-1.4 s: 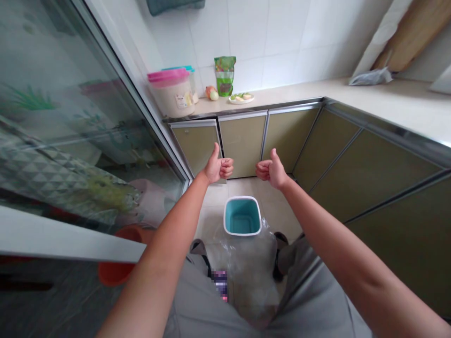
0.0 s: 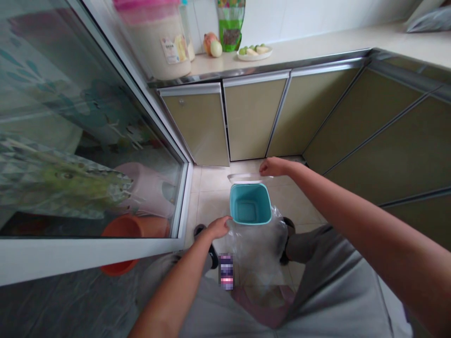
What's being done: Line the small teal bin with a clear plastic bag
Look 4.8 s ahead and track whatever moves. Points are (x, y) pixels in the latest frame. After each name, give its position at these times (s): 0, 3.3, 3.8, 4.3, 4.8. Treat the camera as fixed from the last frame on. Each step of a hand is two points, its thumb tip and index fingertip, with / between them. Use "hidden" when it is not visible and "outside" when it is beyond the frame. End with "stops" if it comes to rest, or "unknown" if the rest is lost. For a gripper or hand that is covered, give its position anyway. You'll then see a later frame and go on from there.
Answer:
clear plastic bag: (257, 249) (253, 273) (265, 261) (286, 241) (314, 258)
white hinged rim of the teal bin: (250, 177) (249, 168) stops
left hand: (227, 228)/(233, 219) (220, 245)/(218, 250) unknown

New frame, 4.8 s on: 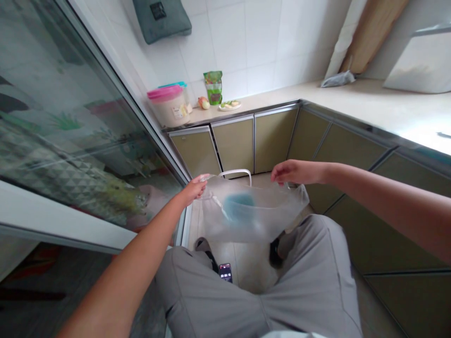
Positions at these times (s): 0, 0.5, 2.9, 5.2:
clear plastic bag: (252, 208) (243, 196) (234, 196) (242, 215)
left hand: (209, 181)/(209, 176) (212, 191)/(211, 184) (220, 186)/(216, 185) (218, 216)/(216, 216)
right hand: (272, 183)/(272, 183) (269, 187)/(261, 182) unknown

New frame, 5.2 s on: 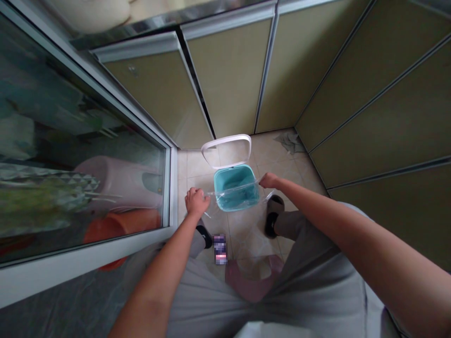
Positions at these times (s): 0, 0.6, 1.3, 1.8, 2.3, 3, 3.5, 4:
clear plastic bag: (237, 194) (237, 193) (236, 186) (236, 184) (236, 188) stops
left hand: (206, 197)/(205, 197) (211, 193)/(212, 195) (210, 173)/(212, 177) (208, 188)/(209, 185) (215, 203)/(217, 206) (214, 215)/(214, 218) (213, 203)/(214, 205) (216, 184)/(215, 185)

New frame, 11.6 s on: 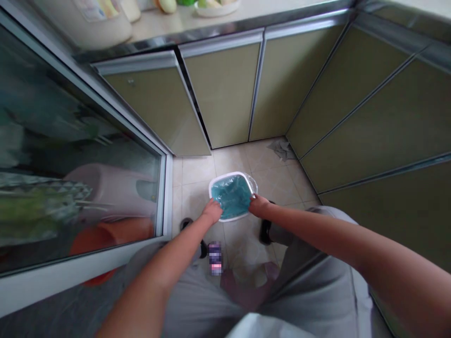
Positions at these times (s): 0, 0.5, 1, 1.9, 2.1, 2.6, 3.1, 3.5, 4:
white hinged rim of the teal bin: (231, 196) (231, 196) (231, 196) (231, 196) (231, 196) (233, 196) (232, 196) (226, 177) (226, 159)
left hand: (218, 213)/(219, 217) (220, 221)/(221, 222) (227, 222)/(229, 211) (195, 162)/(179, 137) (198, 191)/(200, 186) (210, 216)/(211, 210) (204, 222)/(208, 213) (210, 223)/(212, 212) (211, 225)/(213, 212)
right hand: (254, 211)/(253, 213) (254, 219)/(250, 218) (250, 214)/(245, 202) (239, 174)/(245, 143) (246, 192)/(243, 183) (251, 216)/(246, 216) (252, 213)/(247, 214) (241, 176)/(241, 176) (237, 142)/(241, 144)

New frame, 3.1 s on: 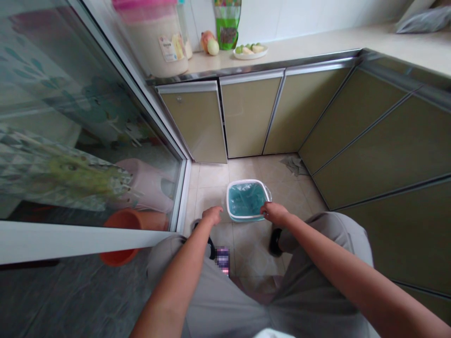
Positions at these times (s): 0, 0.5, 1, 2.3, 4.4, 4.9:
clear plastic bag: (247, 201) (247, 201) (247, 201) (247, 200) (252, 256) (247, 244)
white hinged rim of the teal bin: (247, 199) (245, 180) (244, 165) stops
left hand: (220, 219)/(223, 212) (226, 219)/(228, 211) (226, 222)/(228, 212) (224, 196)/(224, 199) (226, 224)/(226, 225) (220, 209)/(219, 211)
right hand: (267, 215)/(261, 216) (260, 178)/(259, 179) (257, 150)/(260, 153) (272, 191)/(271, 194) unknown

